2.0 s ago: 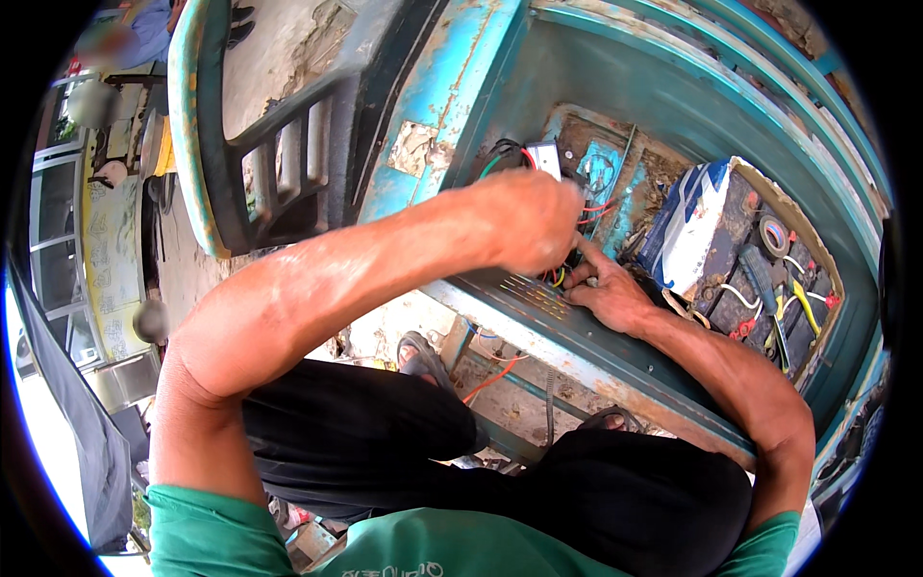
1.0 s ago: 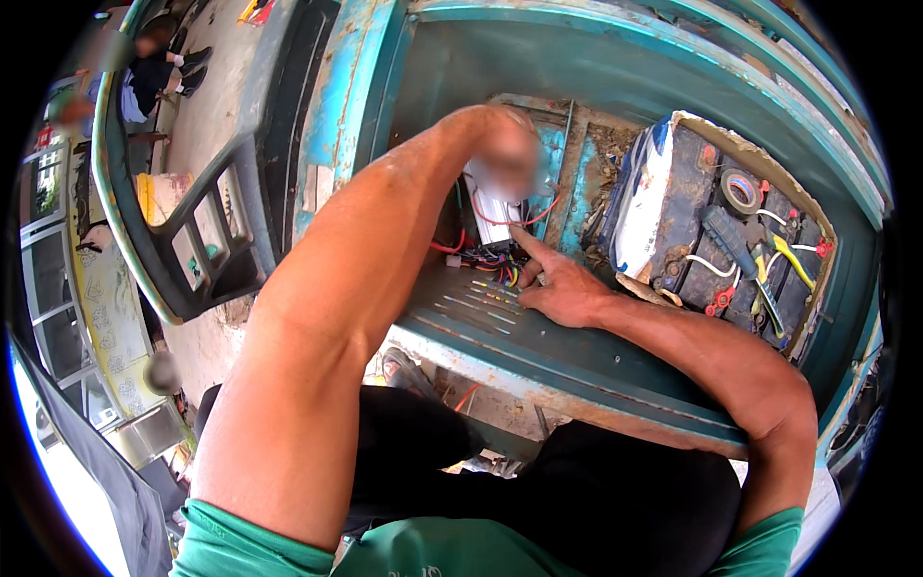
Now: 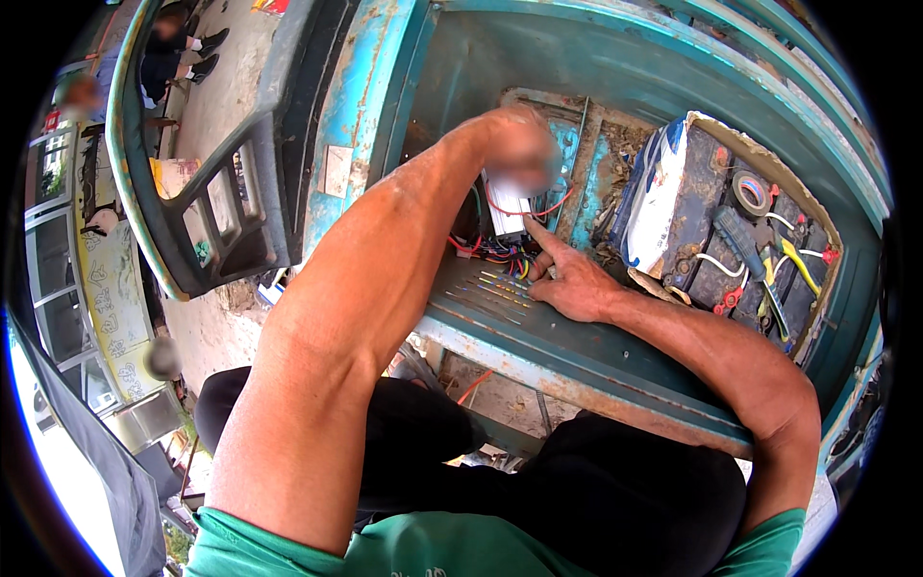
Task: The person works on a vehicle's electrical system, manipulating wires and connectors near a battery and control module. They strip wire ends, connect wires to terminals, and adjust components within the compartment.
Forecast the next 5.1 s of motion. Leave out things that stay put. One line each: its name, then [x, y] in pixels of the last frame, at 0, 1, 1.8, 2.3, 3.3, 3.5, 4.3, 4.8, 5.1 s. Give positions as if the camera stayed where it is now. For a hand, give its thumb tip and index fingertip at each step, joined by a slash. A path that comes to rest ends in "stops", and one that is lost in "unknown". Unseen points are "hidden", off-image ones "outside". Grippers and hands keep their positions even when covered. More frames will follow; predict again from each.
thin orange-red wire: [557, 205] [553, 178] [553, 137] [562, 103] [532, 129] [530, 146] [334, 13] outside [361, 15]
silver control module: [508, 203] [510, 201] [510, 190] [525, 184] [532, 190] [534, 191] [530, 185] [532, 181] [514, 171]
left hand: [543, 166]/[538, 162] [528, 158]/[529, 154] [485, 116]/[479, 115] [502, 81]/[495, 86] [518, 99]/[501, 99] [494, 159]/[483, 163] [418, 77]/[413, 136] [408, 48]/[421, 108] [430, 40]/[462, 90]
right hand: [538, 291]/[531, 220] [535, 293]/[529, 219] [533, 291]/[529, 217] [529, 251]/[555, 232] [541, 232]/[552, 236] [545, 233]/[558, 235] [546, 240]/[559, 233] [546, 234]/[557, 239] [547, 274]/[562, 259]

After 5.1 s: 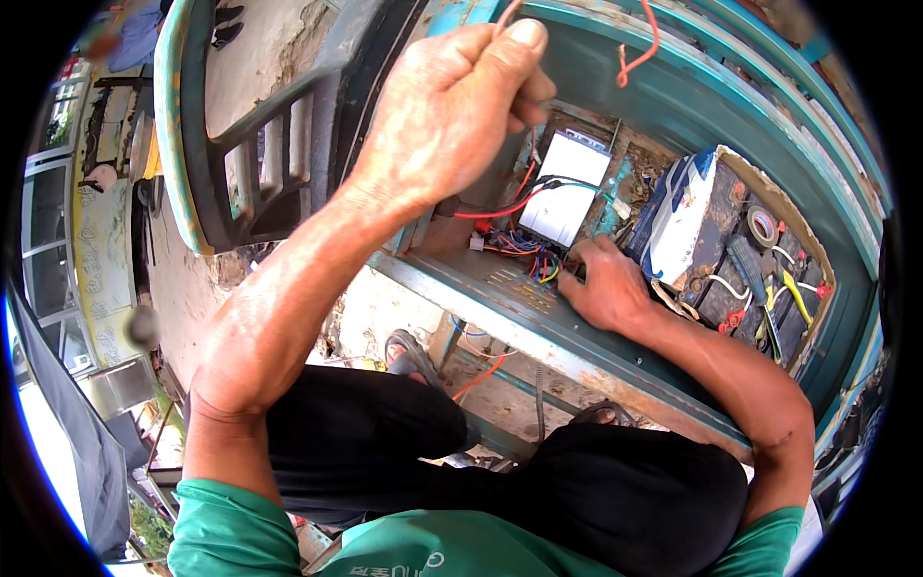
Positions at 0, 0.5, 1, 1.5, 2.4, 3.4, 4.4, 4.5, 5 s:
thin orange-red wire: [648, 13] outside [627, 87] [622, 87] [614, 107] [602, 136] [599, 127] [600, 127] [582, 129]
red and green cable with white plug: [568, 182] [568, 182] [567, 135] [568, 169] [588, 145] [566, 179] stops
small white wire connector: hidden hidden [561, 286] [561, 286] [561, 286] [592, 285] [586, 272] [588, 275] [559, 275]
left hand: [532, 35]/[538, 88] [518, 47]/[545, 107] [560, 87]/[549, 92] [553, 85]/[547, 96] [553, 88]/[552, 86] [572, 112]/[559, 102] [561, 86]/[564, 92] [568, 103]/[560, 95] [565, 117]/[561, 84]
right hand: [565, 278]/[579, 266] [514, 221]/[517, 214] [530, 197]/[520, 190] [515, 221]/[515, 214] [504, 183]/[500, 177] [579, 294]/[583, 289] [569, 283]/[570, 283] [569, 289]/[570, 286] [555, 290]/[545, 280]

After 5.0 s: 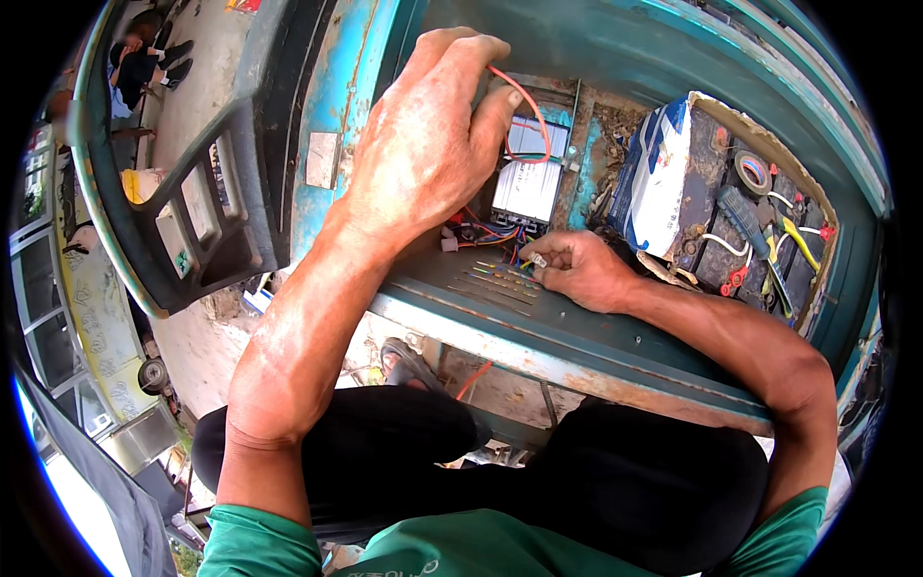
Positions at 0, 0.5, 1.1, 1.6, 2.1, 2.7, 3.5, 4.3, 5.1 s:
thin orange-red wire: [528, 100] outside [562, 44] [596, 98] [596, 98] [602, 206] [540, 118] stops
red and green cable with white plug: [528, 159] [528, 159] [528, 159] [528, 159] [544, 157] [610, 139] [531, 201] [511, 249] [523, 251]
small white wire connector: [538, 260] [520, 261] [525, 257] [527, 248] [526, 249] [530, 248] [534, 243] [519, 248] [530, 248]
left hand: [505, 91]/[493, 56] [520, 36]/[510, 66] [534, 37]/[512, 17] [523, 176]/[507, 168] [488, 186]/[477, 181] [609, 112]/[597, 105] [482, 212]/[493, 174] [494, 256]/[485, 239] [503, 250]/[469, 250]
right hand: [538, 275]/[527, 265] [525, 274]/[518, 256] [525, 266]/[525, 257] [526, 260]/[525, 252] [524, 260]/[527, 254] [525, 261]/[523, 253] [516, 248]/[532, 267] [529, 254]/[513, 243] [522, 256]/[530, 249]

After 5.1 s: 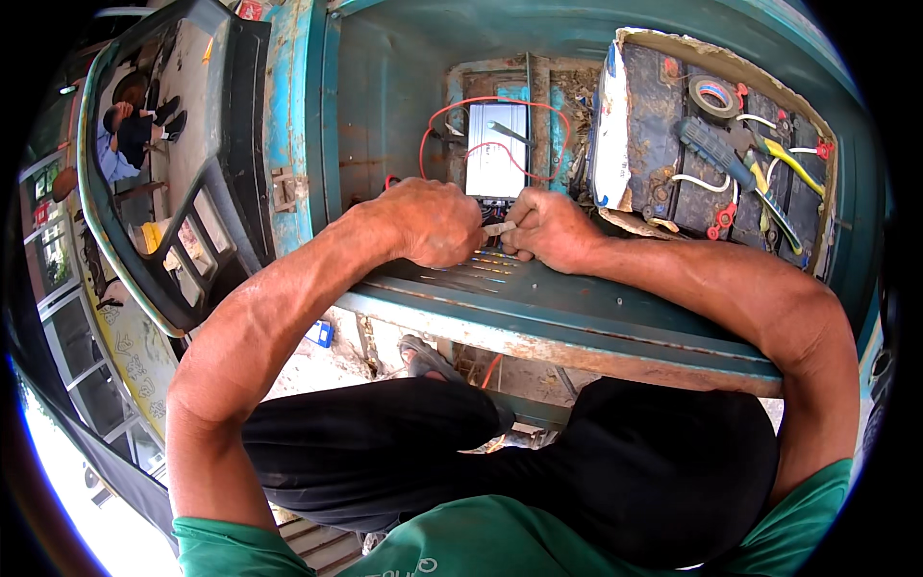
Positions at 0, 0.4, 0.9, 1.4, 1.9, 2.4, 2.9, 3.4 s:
thin orange-red wire: [505, 100] [505, 100] [505, 100] [505, 100] [505, 100] [505, 100] [496, 104] [381, 78]
red and green cable with white plug: [486, 232] [490, 222] [503, 223] [501, 223] [500, 224] [501, 226] [446, 199] [446, 199]
left hand: [478, 235]/[448, 241] [479, 225]/[461, 225] [484, 232]/[464, 229] [487, 234]/[468, 227] [489, 230]/[471, 226] [497, 230]/[479, 222] [461, 115]/[459, 102] [378, 8]/[383, 25]

